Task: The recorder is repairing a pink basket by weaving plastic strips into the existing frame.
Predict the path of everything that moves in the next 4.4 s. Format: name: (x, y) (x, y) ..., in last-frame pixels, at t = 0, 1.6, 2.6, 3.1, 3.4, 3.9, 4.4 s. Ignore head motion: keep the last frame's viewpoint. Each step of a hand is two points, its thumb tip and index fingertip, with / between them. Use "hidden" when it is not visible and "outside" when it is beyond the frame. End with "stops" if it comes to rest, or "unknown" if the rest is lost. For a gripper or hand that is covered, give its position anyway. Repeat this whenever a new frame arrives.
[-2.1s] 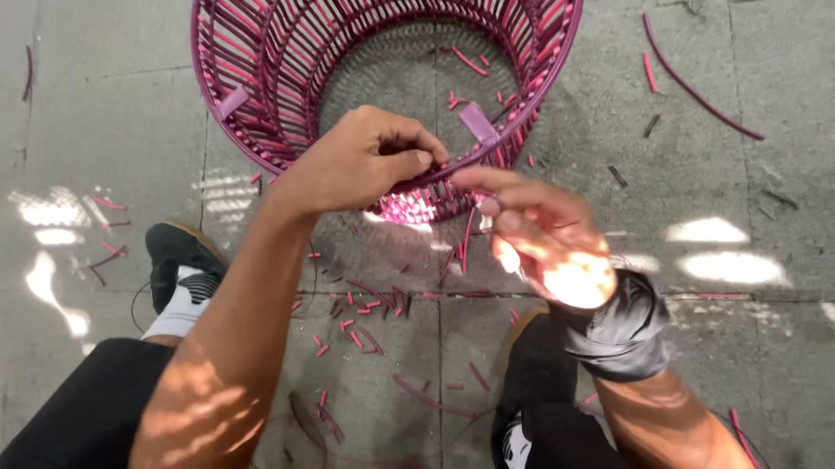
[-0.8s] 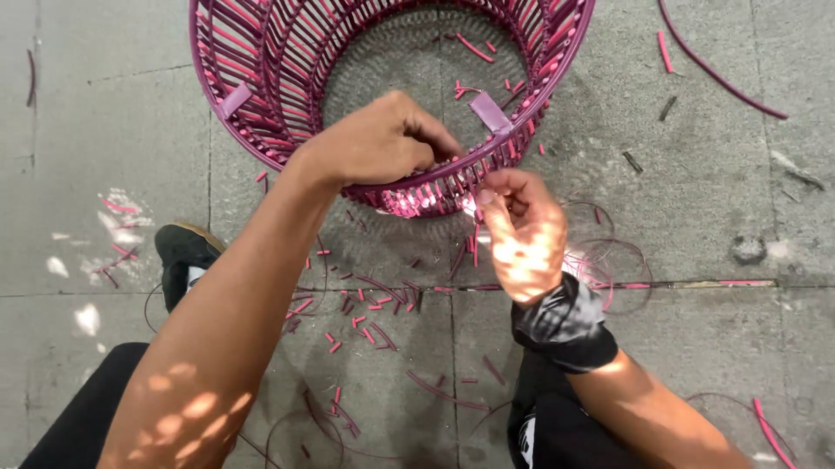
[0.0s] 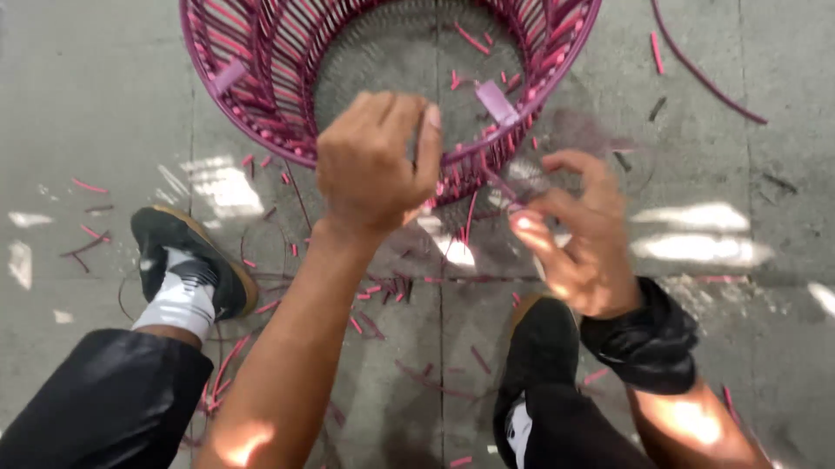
long thin pink plastic weaving strip: (506, 193) (532, 225) (474, 229) (473, 204) (473, 190) (472, 168) (462, 169)
left hand: (431, 112)/(418, 123) (571, 268)/(586, 273) (494, 298)/(476, 314) (423, 171)/(406, 142) (454, 151)/(454, 124) (458, 146)/(460, 117) (452, 150)/(458, 101)
right hand: (517, 226)/(529, 217) (770, 281)/(749, 251) (501, 210)/(495, 229) unknown

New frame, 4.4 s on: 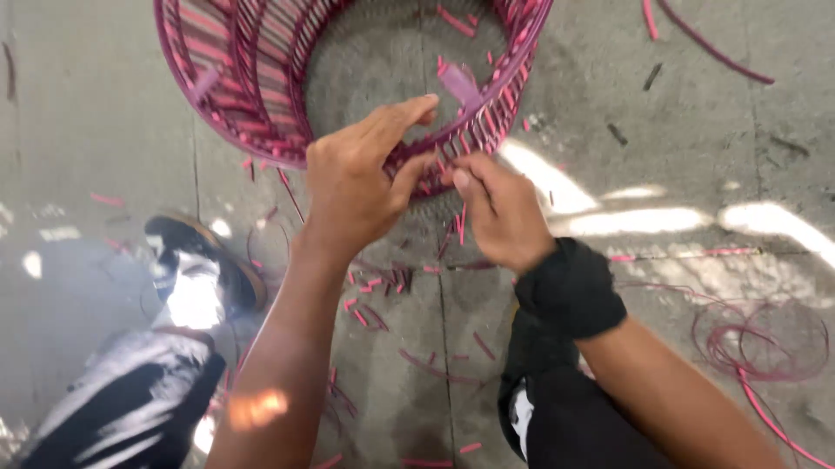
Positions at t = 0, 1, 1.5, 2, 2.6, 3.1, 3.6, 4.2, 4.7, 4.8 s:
long thin pink plastic weaving strip: (450, 169) (471, 165) (466, 168) (477, 174) (463, 170) (467, 171) (463, 168) (500, 224) (475, 218) (473, 215)
left hand: (432, 154)/(432, 100) (441, 146)/(467, 129) (429, 153)/(448, 140) (437, 137)/(447, 127) (442, 137)/(452, 137) (442, 141)/(450, 137) (464, 135)/(450, 153) (442, 185)/(436, 156) (442, 178)/(435, 147) (438, 174)/(437, 143)
right hand: (461, 177)/(458, 174) (476, 175)/(491, 174) (476, 177)/(499, 159) (497, 173)/(505, 162) (475, 184)/(474, 175) (483, 178)/(480, 171) (461, 178)/(481, 161) (510, 259)/(526, 267) (519, 285)/(508, 290) (521, 278)/(510, 285)

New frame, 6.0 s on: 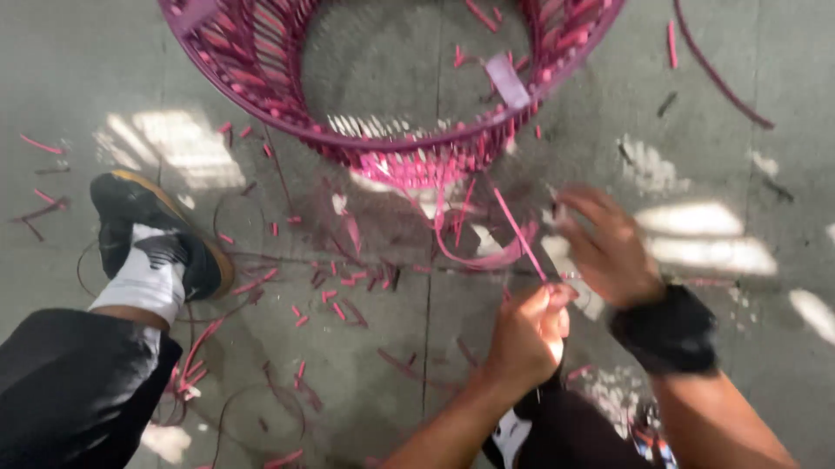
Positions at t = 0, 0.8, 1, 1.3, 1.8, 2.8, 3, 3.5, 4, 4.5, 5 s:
long thin pink plastic weaving strip: (522, 238) (528, 241) (539, 236) (567, 285) (534, 242) (499, 187) (504, 188) (502, 144) (500, 152) (510, 156) (503, 159)
left hand: (556, 297)/(570, 301) (550, 312)/(565, 321) (577, 309)/(591, 312) (616, 360)/(648, 313) (577, 323)/(577, 327) (513, 155)/(500, 110) (503, 134)/(495, 115) (471, 110)/(485, 104) (480, 121)/(497, 113) (475, 118)/(485, 109) (467, 126)/(486, 122)
right hand: (563, 233)/(564, 211) (713, 234)/(712, 234) unknown

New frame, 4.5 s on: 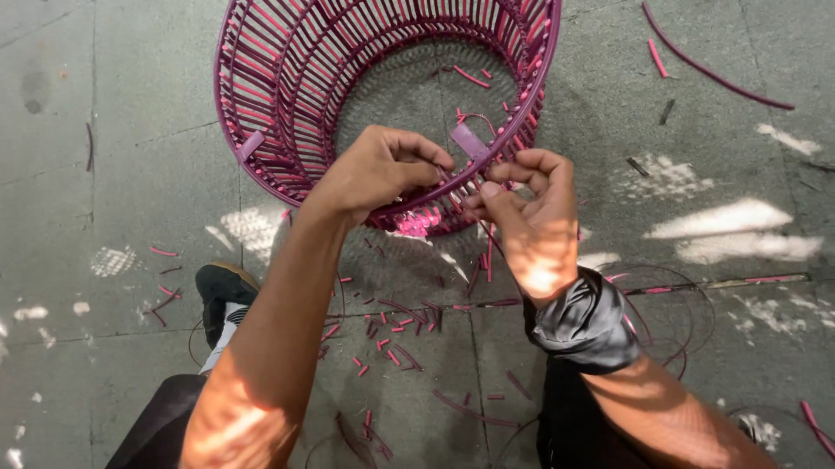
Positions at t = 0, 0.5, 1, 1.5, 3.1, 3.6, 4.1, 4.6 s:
long thin pink plastic weaving strip: (478, 206) (475, 208) (456, 195) (461, 206) (533, 212) (611, 247) (555, 265) (479, 241)
left hand: (442, 181)/(450, 171) (437, 189)/(454, 181) (442, 184)/(458, 164) (439, 168)/(446, 162) (520, 245)/(534, 253) (631, 352)/(631, 293) (589, 316)/(593, 320) (484, 251)/(468, 252)
right hand: (488, 190)/(521, 160) (479, 212)/(484, 202) (469, 198)/(484, 180) (476, 198)/(483, 183) outside (746, 332)/(736, 325) outside/(829, 264) (477, 222)/(463, 222)

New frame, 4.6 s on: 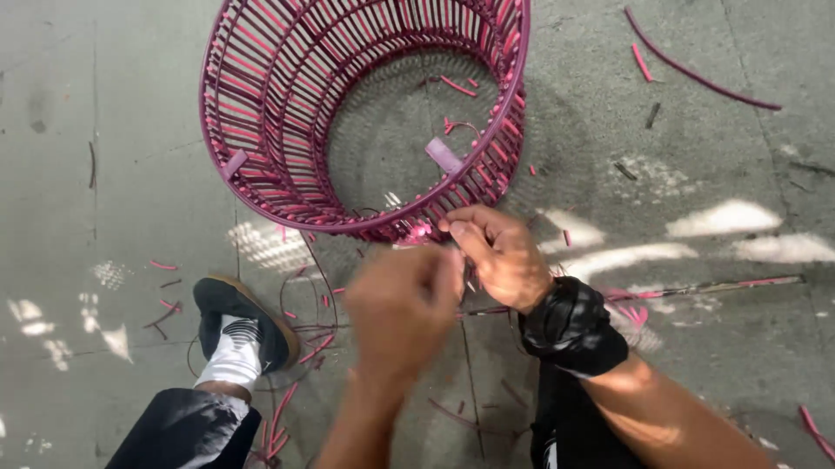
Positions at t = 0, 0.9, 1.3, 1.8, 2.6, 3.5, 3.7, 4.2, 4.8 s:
long thin pink plastic weaving strip: (457, 248) (457, 234) (465, 199) (457, 195) (463, 234) (444, 229) (448, 225) (476, 222) (544, 233)
left hand: (458, 259)/(443, 260) (442, 192)/(420, 186) (417, 162)/(424, 170) (427, 178)/(439, 166) (429, 176)/(434, 172) (383, 207)/(435, 199) (391, 207)/(433, 199) (404, 224)/(436, 203) (539, 269)/(547, 257)
right hand: (457, 228)/(444, 228) (463, 232)/(453, 234) (495, 223)/(482, 216) (462, 200)/(487, 183) (500, 202)/(498, 193) (446, 228)/(448, 209) (452, 222)/(454, 212) (493, 230)/(493, 239) outside

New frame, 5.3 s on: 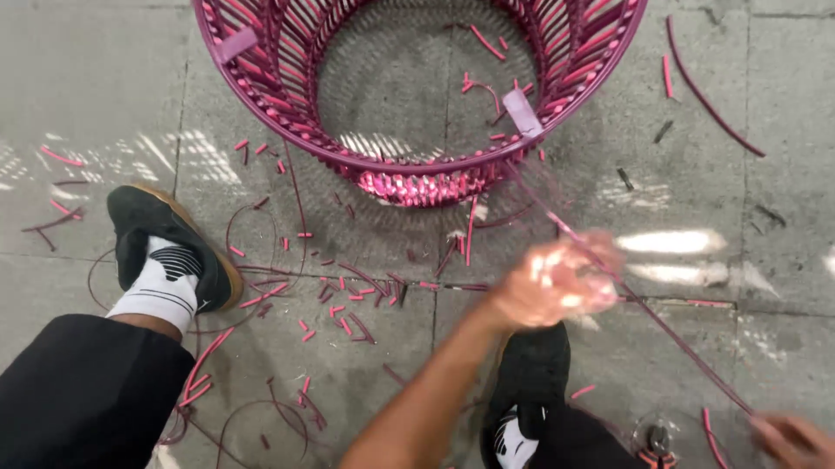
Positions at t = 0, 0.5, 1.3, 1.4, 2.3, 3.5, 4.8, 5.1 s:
long thin pink plastic weaving strip: (613, 280) (533, 241) (549, 198) (548, 194) (523, 202) (497, 212) (634, 276) (553, 264)
left hand: (592, 301)/(604, 275) (551, 278)/(556, 273) (501, 135)/(518, 118) (515, 109)/(542, 93) (512, 131)/(527, 122) (543, 117)/(515, 125) (549, 215)/(571, 196) (582, 336)/(583, 325)

